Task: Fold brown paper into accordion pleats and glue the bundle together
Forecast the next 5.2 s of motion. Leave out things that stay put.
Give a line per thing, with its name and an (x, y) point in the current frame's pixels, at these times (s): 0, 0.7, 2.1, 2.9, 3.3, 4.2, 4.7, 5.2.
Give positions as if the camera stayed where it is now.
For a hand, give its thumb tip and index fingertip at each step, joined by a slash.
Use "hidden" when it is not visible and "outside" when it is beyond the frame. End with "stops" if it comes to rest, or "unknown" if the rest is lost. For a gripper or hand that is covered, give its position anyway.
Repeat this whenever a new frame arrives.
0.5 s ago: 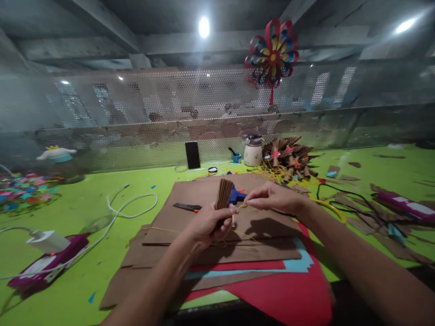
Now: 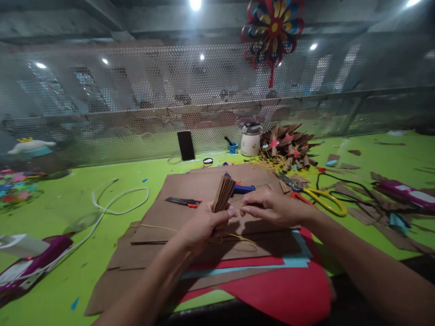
pleated brown paper bundle: (221, 203) (222, 205) (219, 205) (210, 200) (198, 194) (204, 201) stops
thin yellow string: (237, 216) (240, 216) (237, 211) (229, 211) (231, 194) (235, 203) (219, 217) (216, 244)
left hand: (238, 212)/(232, 217) (240, 213)/(233, 219) (235, 214)/(227, 221) (228, 206)/(219, 215) (217, 200)/(208, 205) (220, 204)/(217, 208) (217, 207)/(216, 212) (206, 191)/(219, 199)
right hand: (245, 211)/(246, 219) (255, 212)/(242, 213) (252, 208)/(252, 212) (239, 212)/(236, 221) (267, 179)/(268, 186) (267, 168)/(264, 174) (220, 216)/(222, 218) (227, 249)/(225, 255)

